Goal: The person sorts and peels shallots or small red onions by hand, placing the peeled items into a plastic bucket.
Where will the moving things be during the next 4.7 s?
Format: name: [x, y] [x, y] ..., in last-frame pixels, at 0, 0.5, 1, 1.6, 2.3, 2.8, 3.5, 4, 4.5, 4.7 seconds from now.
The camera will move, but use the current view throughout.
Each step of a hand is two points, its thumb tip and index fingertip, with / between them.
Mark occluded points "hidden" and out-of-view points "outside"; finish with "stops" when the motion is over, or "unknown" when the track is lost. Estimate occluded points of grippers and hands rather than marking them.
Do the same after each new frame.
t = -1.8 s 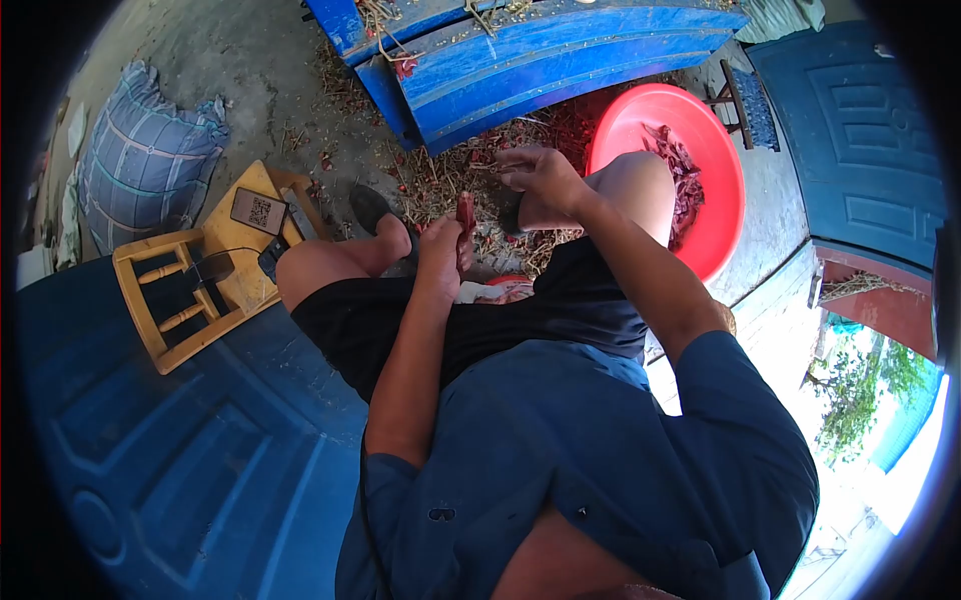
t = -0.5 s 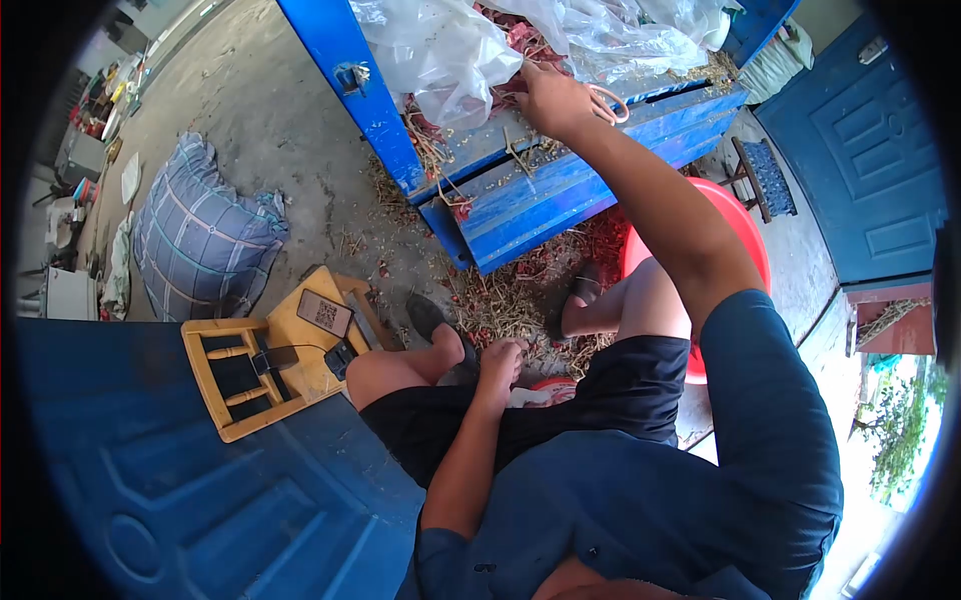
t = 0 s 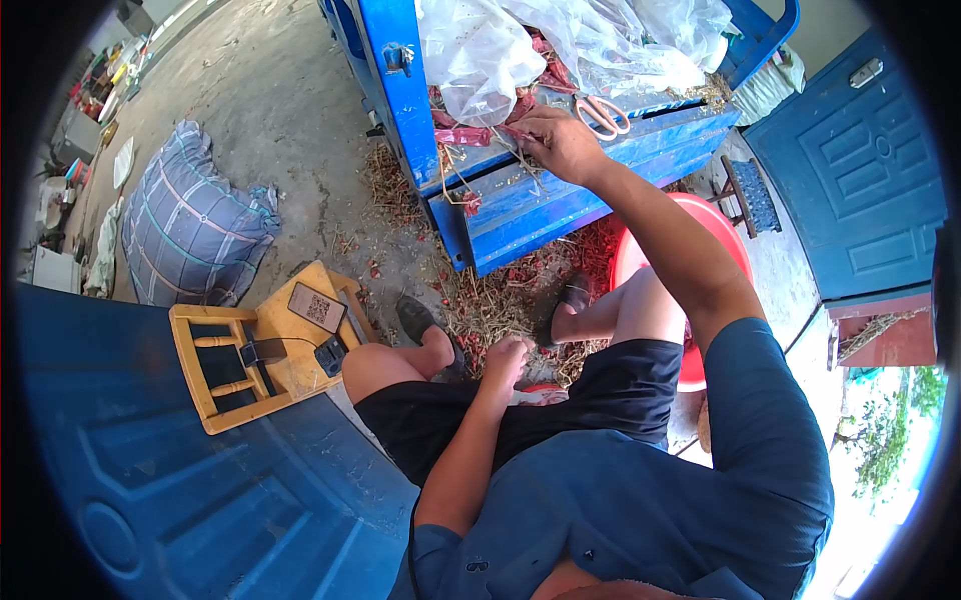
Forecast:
small dried red chili pepper: hidden hidden [525, 108] [521, 250] [515, 376] [511, 375] [512, 365] [532, 347] [535, 356] [514, 350]
left hand: [524, 348]/[530, 347] [516, 347]/[523, 347] [517, 348]/[524, 349] [515, 347]/[524, 347] [508, 351]/[517, 357] [509, 354]/[514, 361] [509, 346]/[516, 349] [533, 344]/[539, 342] [529, 353]/[533, 350] [505, 347]/[508, 345]
right hand: [528, 143]/[517, 128] [546, 119]/[538, 102] [526, 133]/[529, 120] [521, 378]/[519, 379] [514, 362]/[520, 355] [514, 355]/[518, 351] [513, 338]/[512, 346] [546, 335]/[551, 330] [551, 353]/[557, 354] [563, 346]/[570, 349]

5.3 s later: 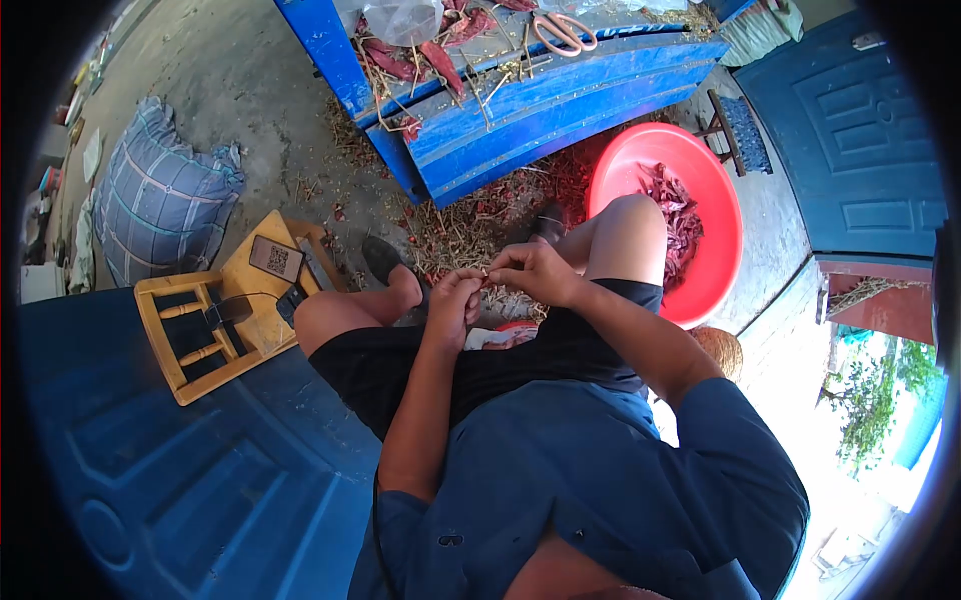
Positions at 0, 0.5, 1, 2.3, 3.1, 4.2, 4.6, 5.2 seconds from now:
long dried red chili pepper: [441, 66] [441, 66] [437, 57] [468, 300] [482, 291] [473, 291] [645, 173] hidden
left hand: [472, 281]/[475, 277] [488, 280]/[492, 278] [455, 290]/[460, 285] [458, 279]/[472, 280] [475, 280]/[481, 283] [472, 280]/[478, 274] [481, 290]/[487, 288] [462, 289]/[468, 287]
right hand: [499, 273]/[496, 271] [602, 127]/[601, 124] [431, 56]/[438, 43] [471, 283]/[473, 276] [482, 266]/[476, 271] [491, 279]/[488, 267] [677, 185]/[676, 183] [426, 98]/[442, 73]

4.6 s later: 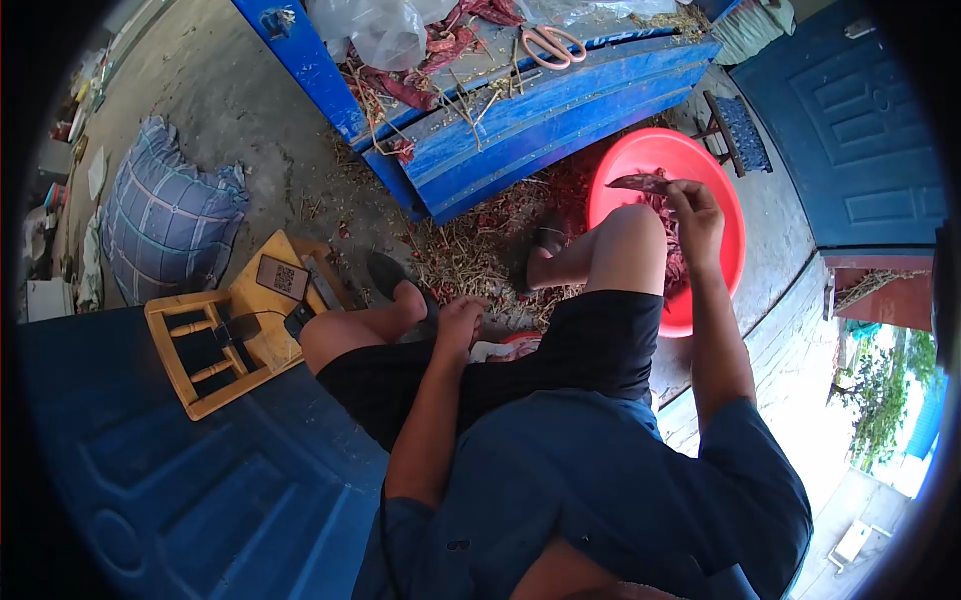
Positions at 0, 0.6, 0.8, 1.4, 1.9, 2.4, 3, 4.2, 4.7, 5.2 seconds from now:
dark red dried chili pepper: [401, 88] [401, 88] [409, 84] [477, 348] [472, 335] [466, 323] [485, 288] [646, 187] hidden hidden
left hand: [481, 306]/[488, 303] [463, 305]/[469, 303] [460, 307]/[465, 304] [473, 298]/[483, 298] [453, 303]/[465, 302] [462, 302]/[468, 307] [479, 292]/[486, 291] [482, 298]/[488, 298] [473, 293]/[478, 295] [473, 292]/[478, 294]
right hand: [670, 194]/[670, 191] [417, 122]/[431, 96] [424, 105]/[435, 92] [488, 346]/[482, 337] [462, 317]/[468, 308] [464, 299]/[474, 294] [487, 270]/[487, 279] [664, 188]/[669, 184] [447, 60]/[453, 47] [462, 52]/[459, 48]

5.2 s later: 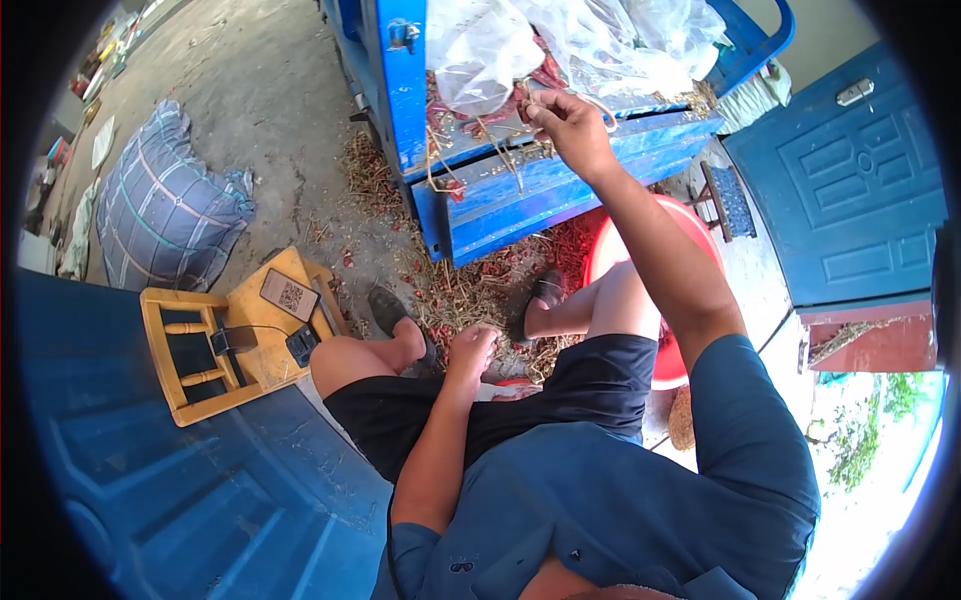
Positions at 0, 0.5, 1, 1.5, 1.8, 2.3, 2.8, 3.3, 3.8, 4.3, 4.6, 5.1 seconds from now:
dried red chili pepper: [526, 109] [496, 378] [476, 362] [479, 372] [482, 363] [495, 356] [485, 343] [496, 355] [584, 295] hidden hidden hidden
broad dried red chili pepper: [504, 103] [504, 103] [504, 103] [504, 103] [504, 103] [504, 103] [504, 103] [504, 103] [504, 103] [504, 103] [513, 145] [530, 236]
left hand: [494, 333]/[499, 336] [494, 338]/[501, 340] [467, 340]/[474, 343] [469, 343]/[479, 348] [476, 341]/[485, 349] [493, 342]/[497, 349] [482, 330]/[492, 329] [492, 343]/[496, 348] [512, 349]/[519, 349] [508, 342]/[515, 341] [476, 340]/[483, 338] [492, 340]/[499, 338]
right hand: [532, 111]/[527, 106] [505, 375]/[500, 373] [482, 355]/[486, 348] [482, 348]/[490, 348] [482, 342]/[484, 342] [496, 336]/[498, 336] [524, 294]/[518, 286] [506, 346]/[498, 339] [599, 296]/[599, 289] [572, 174]/[574, 160] [501, 96]/[530, 92] [546, 215]/[538, 205]

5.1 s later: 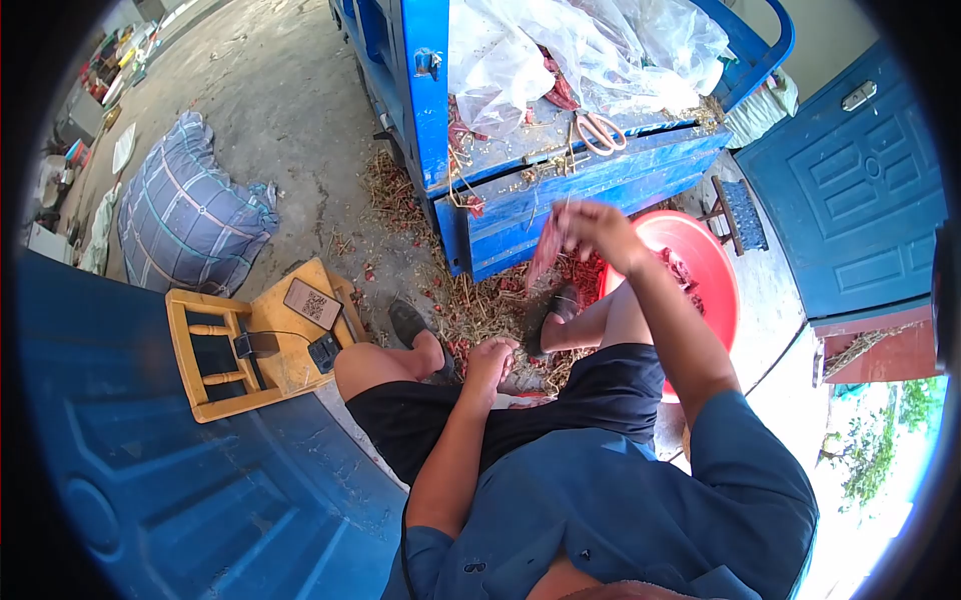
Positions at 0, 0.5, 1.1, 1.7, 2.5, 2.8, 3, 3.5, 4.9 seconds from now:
broad dried red chili pepper: [545, 249] [500, 407] [500, 379] [504, 373] [514, 349] [516, 342] [520, 332] [518, 346] [491, 340]
left hand: [509, 349]/[516, 346] [487, 349]/[496, 348] [494, 348]/[505, 353] [500, 349]/[509, 354] [516, 351]/[519, 348] [523, 350]/[525, 345] [523, 343]/[526, 336] [516, 356]/[518, 349] [500, 358]/[502, 352]
right hand: [560, 228]/[552, 220] [509, 390]/[498, 377] [504, 358]/[501, 355] [505, 347]/[501, 351] [521, 327]/[519, 338] [525, 324]/[521, 334] [534, 314]/[528, 320] [532, 329]/[535, 331] [554, 298]/[549, 303]

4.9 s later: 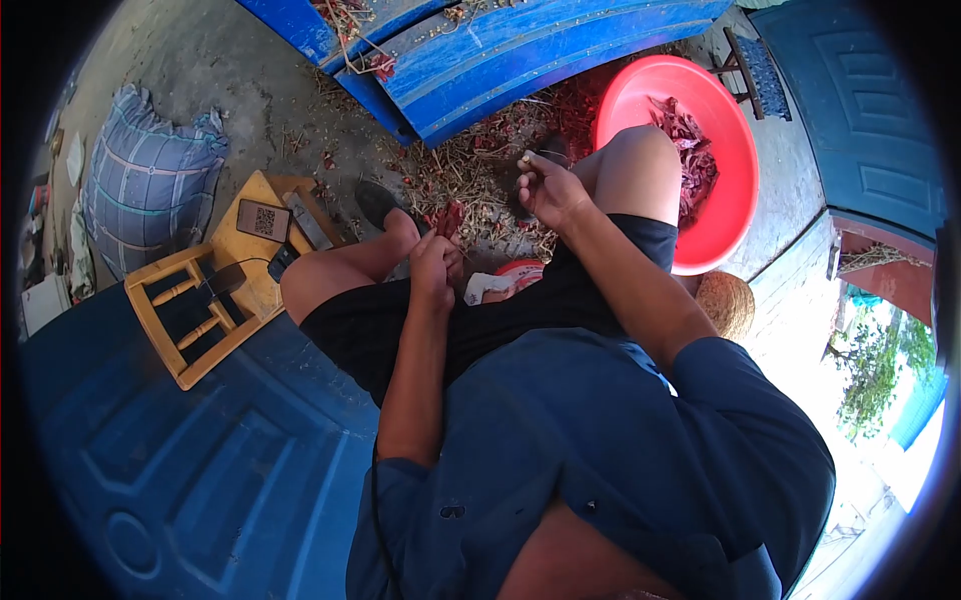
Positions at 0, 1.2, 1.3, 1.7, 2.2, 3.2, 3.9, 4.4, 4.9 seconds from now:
short dried red chili pepper: hidden outside outside outside [480, 277] [463, 258] [468, 256] [472, 252] [480, 241]
left hand: [457, 243]/[460, 236] [476, 234]/[480, 231] [464, 236]/[467, 233] [453, 236]/[456, 233] [478, 232]/[484, 235] [455, 232]/[467, 233] [462, 232]/[473, 235] [466, 231]/[474, 230] [474, 224]/[480, 225]
right hand: [522, 159]/[516, 166] [521, 19]/[522, 4] outside outside [501, 286]/[495, 284] [464, 245]/[471, 235] [473, 234]/[474, 233] [477, 228]/[474, 219] [482, 217]/[484, 211]

